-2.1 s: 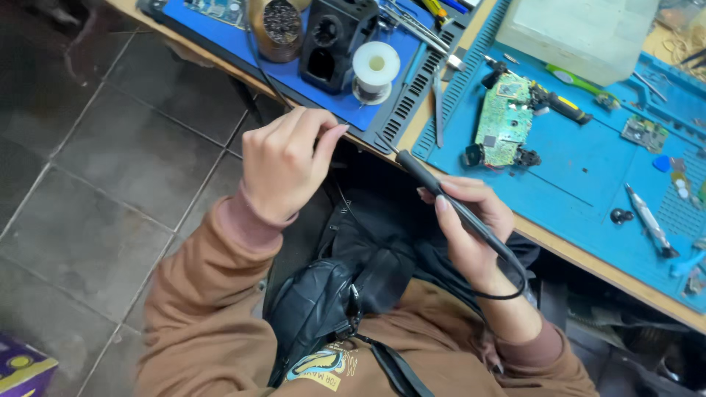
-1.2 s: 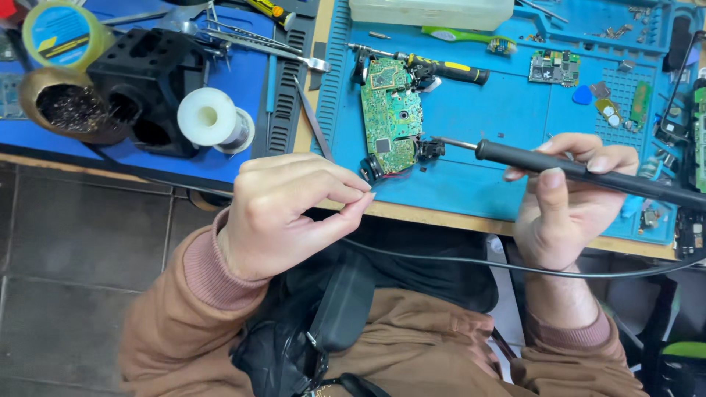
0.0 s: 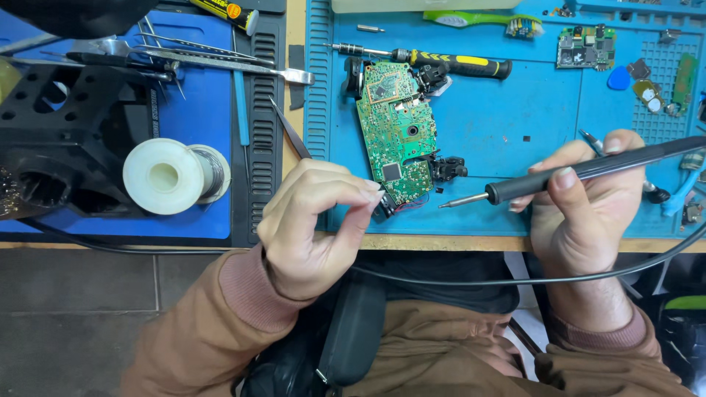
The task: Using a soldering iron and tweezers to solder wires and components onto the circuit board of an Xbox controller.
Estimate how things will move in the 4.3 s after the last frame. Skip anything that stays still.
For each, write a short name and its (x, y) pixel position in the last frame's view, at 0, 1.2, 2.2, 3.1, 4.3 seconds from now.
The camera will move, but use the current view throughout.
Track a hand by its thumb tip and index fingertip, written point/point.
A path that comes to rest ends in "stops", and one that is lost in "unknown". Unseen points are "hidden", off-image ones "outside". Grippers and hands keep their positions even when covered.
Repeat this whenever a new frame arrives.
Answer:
black soldering iron: (579, 173) (566, 192) (572, 183) stops
short piece of solder wire: (388, 194) (376, 186) (387, 206) stops
left hand: (369, 198)/(365, 199) (359, 180)/(352, 179) (368, 208)/(360, 211) (373, 205)/(367, 206) (372, 205)/(368, 207)
right hand: (560, 174)/(603, 156) (552, 194)/(603, 184) (566, 178)/(585, 171) stops

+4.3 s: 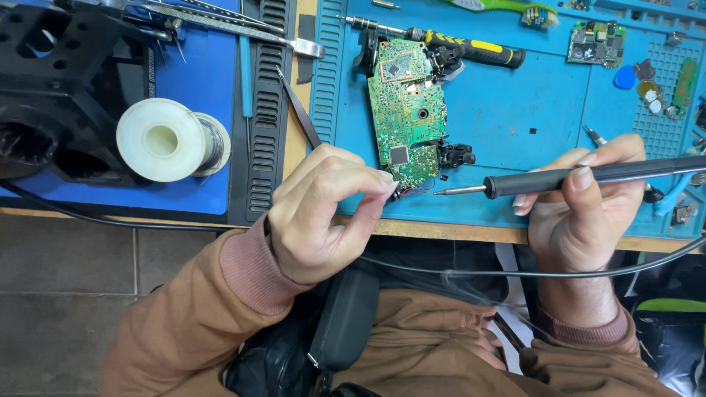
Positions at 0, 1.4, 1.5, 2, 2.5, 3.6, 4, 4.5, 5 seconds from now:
black soldering iron: (579, 178) (580, 181) (579, 185) (589, 191) (572, 186) (569, 172) stops
short piece of solder wire: (404, 187) (386, 165) (385, 166) (389, 165) (388, 167) (390, 170) (392, 172) stops
left hand: (383, 183)/(380, 184) (370, 159)/(363, 157) (370, 159)/(363, 157) (371, 155)/(362, 153) (374, 156)/(364, 152) (375, 157)/(370, 159) (377, 162)/(377, 161) (380, 161)/(379, 162) (382, 166)/(381, 163)
right hand: (577, 169)/(590, 167) (567, 182)/(616, 168) (568, 188)/(618, 177) (574, 191)/(603, 186) (558, 189)/(599, 184) (555, 175)/(594, 167) stops

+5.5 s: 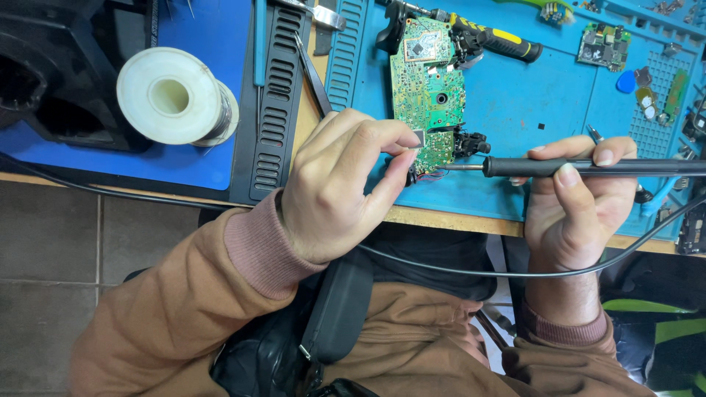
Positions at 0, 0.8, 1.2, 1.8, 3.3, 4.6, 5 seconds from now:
black soldering iron: (578, 167) (578, 168) (578, 168) (629, 142) (580, 93) (575, 92) (575, 91)
left hand: (405, 143)/(410, 141) (406, 142)/(403, 140) (405, 141)/(404, 139) (401, 134)/(393, 128) (400, 142)/(388, 133) stops
right hand: (564, 170)/(600, 165) (564, 171)/(598, 165) (563, 170)/(599, 166) (634, 141)/(687, 125) (556, 101)/(600, 75) (553, 99)/(599, 71) (552, 97)/(597, 72)

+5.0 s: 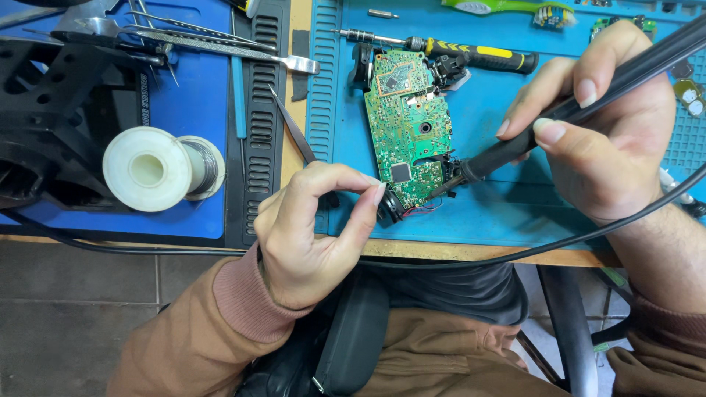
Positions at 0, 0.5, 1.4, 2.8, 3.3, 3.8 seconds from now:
short piece of solder wire: (393, 187) (394, 187) (392, 189) (393, 189) (400, 203) (404, 208)
left hand: (373, 186)/(360, 182) (373, 186)/(359, 181) (372, 186)/(359, 180) (373, 184)/(360, 183) (383, 199)/(379, 204) (386, 215)/(388, 217)

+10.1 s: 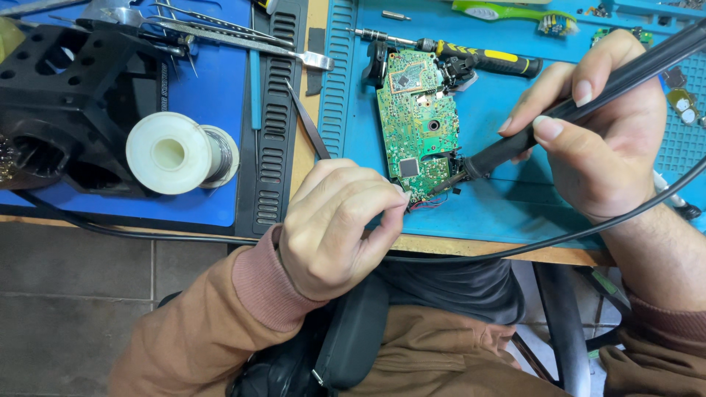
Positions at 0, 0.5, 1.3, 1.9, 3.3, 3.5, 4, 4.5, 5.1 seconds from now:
black soldering iron: (564, 112) (564, 113) (563, 112) (579, 109) (570, 112) stops
left hand: (399, 194)/(397, 199) (401, 204)/(402, 202) (402, 201)/(402, 201) (400, 202)/(399, 204) (403, 205)/(410, 205) stops
right hand: (539, 119)/(585, 92) (539, 120)/(586, 91) (538, 121)/(585, 92) (552, 114)/(600, 86) (545, 117)/(590, 90) stops

